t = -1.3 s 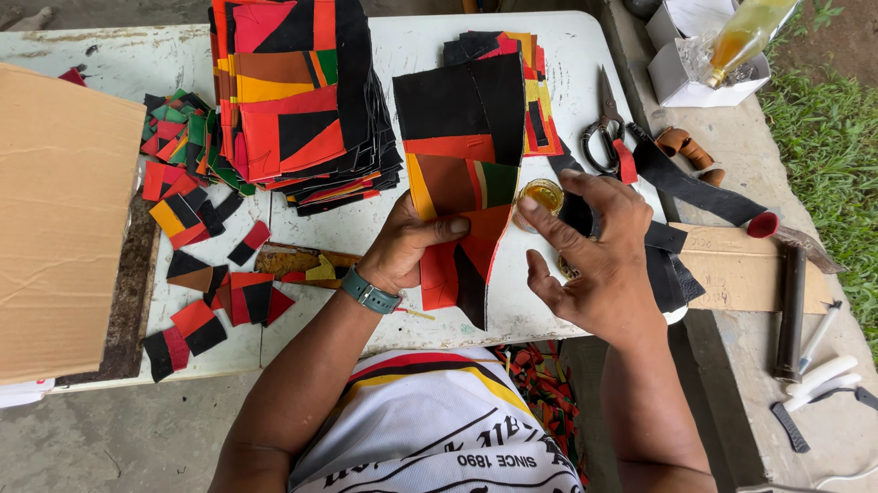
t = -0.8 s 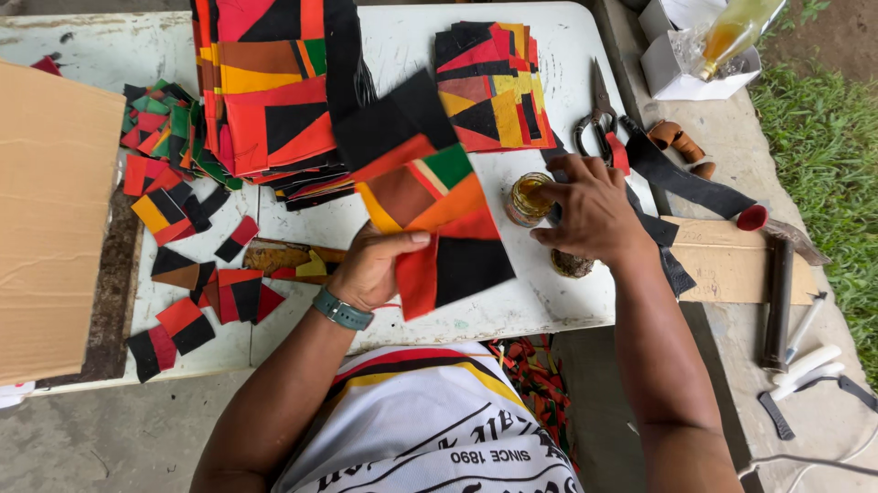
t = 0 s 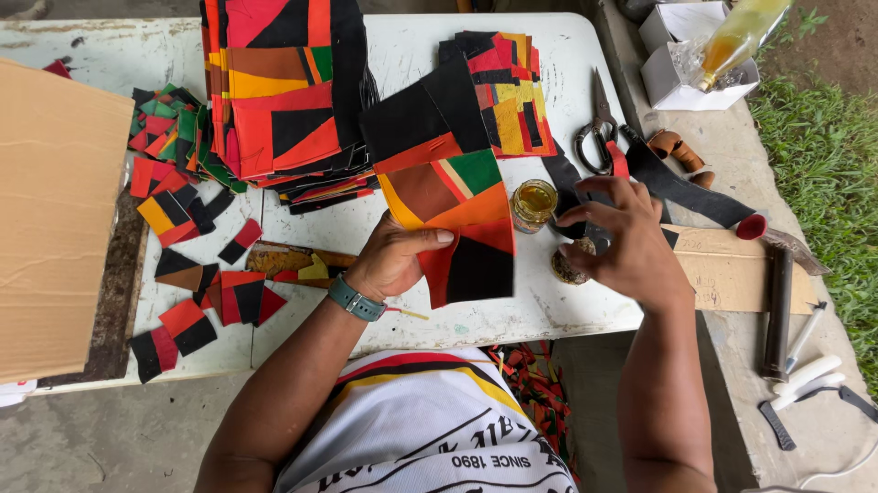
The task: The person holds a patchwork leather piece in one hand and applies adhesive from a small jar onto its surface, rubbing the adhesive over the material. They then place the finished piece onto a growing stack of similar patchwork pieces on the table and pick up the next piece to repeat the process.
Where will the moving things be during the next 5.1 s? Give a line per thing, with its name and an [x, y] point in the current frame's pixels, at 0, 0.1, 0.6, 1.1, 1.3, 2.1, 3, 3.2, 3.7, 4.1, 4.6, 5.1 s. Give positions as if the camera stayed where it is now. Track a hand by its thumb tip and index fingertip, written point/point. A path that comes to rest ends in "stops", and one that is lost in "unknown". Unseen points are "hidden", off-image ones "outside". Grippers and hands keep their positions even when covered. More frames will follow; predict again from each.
patchwork leather piece with black end: [442, 185] [440, 183] [430, 184] [418, 174] [412, 170] [373, 144] [394, 145] [378, 138] [363, 131] [401, 137] [394, 136] [420, 160]
left hand: [446, 240]/[449, 187] [444, 240]/[447, 186] [444, 240]/[445, 185] [439, 227]/[438, 182] [437, 223]/[436, 177] [412, 200]/[397, 157] [424, 203]/[416, 156] [416, 195]/[406, 153] [402, 191]/[394, 144] [424, 201]/[424, 154] [422, 206]/[427, 159] [440, 226]/[449, 186]
right hand: [563, 259]/[559, 221] [566, 274]/[563, 229] [531, 289]/[520, 242] [532, 297]/[516, 252] [528, 297]/[514, 257] [519, 286]/[511, 254] [526, 288]/[500, 222] [523, 292]/[497, 223] [515, 283]/[492, 248] [488, 325]/[468, 276] [476, 337]/[446, 301] [490, 292]/[477, 240]

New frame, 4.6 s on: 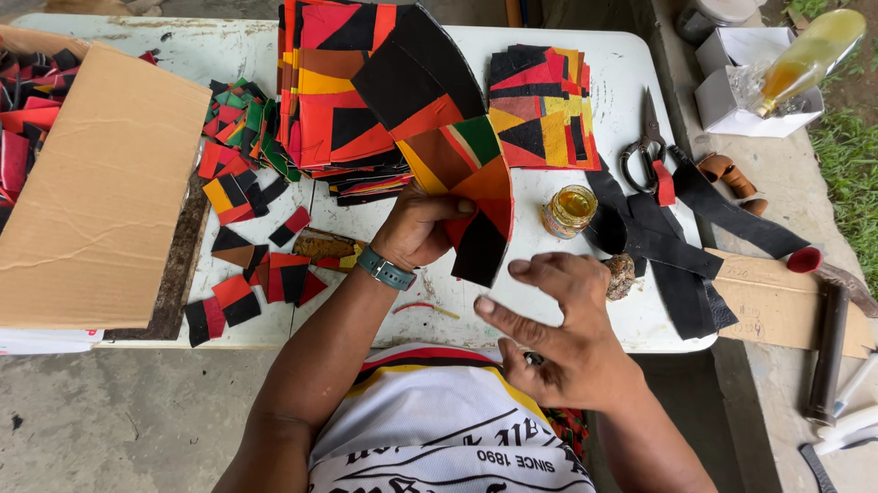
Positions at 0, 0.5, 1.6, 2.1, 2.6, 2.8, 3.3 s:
patchwork leather piece with black end: [446, 141] [468, 166] [513, 250] [514, 252] outside hidden hidden
glue-crusted round jar lid: [619, 277] [619, 277] [619, 277] [619, 277] [619, 277] [640, 262] [621, 276]
left hand: [467, 209]/[475, 165] [482, 231]/[493, 192] [478, 296]/[512, 261] [499, 214]/[508, 174] outside [507, 131]/[511, 129] [590, 244]/[583, 183]
right hand: [511, 340]/[487, 300] [529, 298]/[522, 244] [609, 244]/[676, 149] [550, 272]/[635, 170] [609, 296]/[658, 248] [601, 290]/[635, 256] [609, 301]/[631, 274]

